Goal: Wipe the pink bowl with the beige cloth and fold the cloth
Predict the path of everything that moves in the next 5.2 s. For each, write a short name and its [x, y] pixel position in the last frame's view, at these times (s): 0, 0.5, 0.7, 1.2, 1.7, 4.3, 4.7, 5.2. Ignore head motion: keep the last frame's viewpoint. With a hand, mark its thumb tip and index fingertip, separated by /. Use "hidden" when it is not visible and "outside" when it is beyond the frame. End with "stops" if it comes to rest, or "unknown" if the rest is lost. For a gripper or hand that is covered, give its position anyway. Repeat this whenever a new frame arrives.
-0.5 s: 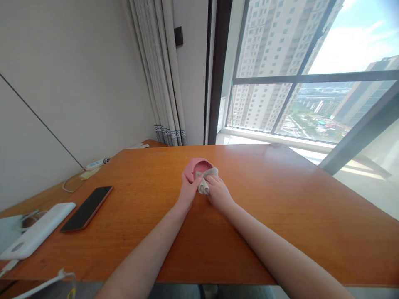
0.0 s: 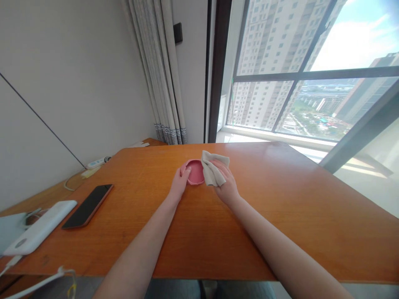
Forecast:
pink bowl: [195, 172] [190, 170] [187, 164] [200, 175] [201, 170] [196, 168] [196, 181] [199, 176]
beige cloth: [213, 169] [202, 173] [196, 178] [213, 174] [209, 176] [204, 171] [204, 174] [221, 168]
left hand: [190, 168]/[189, 168] [187, 166]/[191, 164] [189, 166]/[197, 163] [195, 168]/[202, 166] [188, 165]/[202, 166] [190, 167]/[198, 164] [193, 170]/[199, 167] [191, 169]/[195, 166]
right hand: [212, 179]/[208, 164] [203, 186]/[196, 170] [198, 191]/[190, 176] [210, 183]/[205, 170] [204, 184]/[201, 176] [200, 185]/[195, 177] [203, 186]/[198, 178] [224, 165]/[220, 154]

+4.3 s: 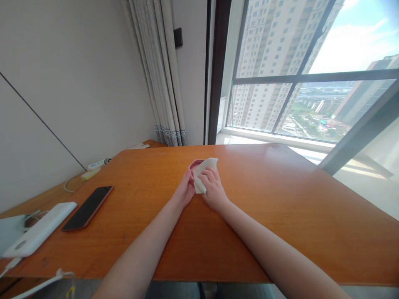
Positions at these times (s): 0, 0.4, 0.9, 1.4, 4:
pink bowl: [196, 169] [196, 182] [199, 178] [198, 173] [200, 174]
beige cloth: [203, 173] [204, 176] [221, 170] [210, 173] [212, 165]
right hand: [200, 186]/[195, 179] [203, 188]/[198, 180] [224, 167]/[220, 156] [207, 181]/[212, 168] [210, 169]/[208, 160]

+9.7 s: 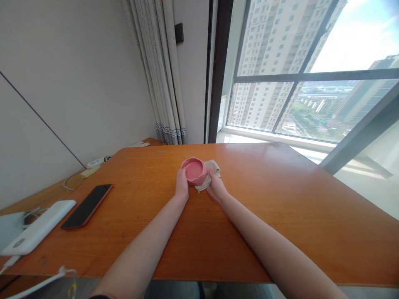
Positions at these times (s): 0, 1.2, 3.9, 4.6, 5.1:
pink bowl: [194, 171] [204, 176] [267, 169] stops
beige cloth: [209, 174] [218, 167] [201, 186] [200, 185] [204, 185]
left hand: [185, 167]/[189, 166] [198, 169]/[196, 170] [190, 176]/[187, 175] [211, 192]/[204, 187] [191, 173]/[191, 175]
right hand: [208, 170]/[205, 167] [214, 166]/[211, 167] [282, 163]/[290, 165] [215, 187]/[217, 186] [224, 179]/[223, 178]

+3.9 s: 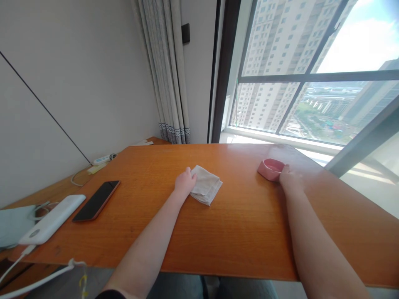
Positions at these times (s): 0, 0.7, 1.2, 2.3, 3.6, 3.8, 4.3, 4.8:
beige cloth: [205, 184] [205, 184] [209, 184] [209, 177] [209, 177] [208, 180] stops
left hand: [195, 175]/[191, 174] [216, 190]/[209, 185] [197, 172]/[196, 174] [183, 173]/[183, 180] [189, 172]/[186, 165] [202, 180]/[201, 172] [195, 176]/[189, 169] [184, 178]/[182, 178]
right hand: [287, 164]/[296, 166] [220, 186]/[221, 185] [229, 179]/[227, 177] [238, 181]/[235, 177] [214, 183]/[218, 177] [217, 176]/[221, 174] [220, 177]/[228, 170] [219, 182]/[227, 174]

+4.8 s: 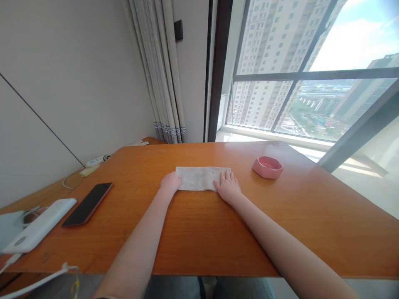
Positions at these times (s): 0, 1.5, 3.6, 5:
beige cloth: [202, 179] [200, 176] [293, 198] [295, 198]
left hand: [179, 177]/[177, 178] [215, 180]/[215, 179] [197, 171]/[199, 168] [204, 173]/[203, 175]
right hand: [215, 181]/[222, 173] [219, 174]/[216, 166] [298, 192]/[296, 185] [200, 174]/[197, 174]

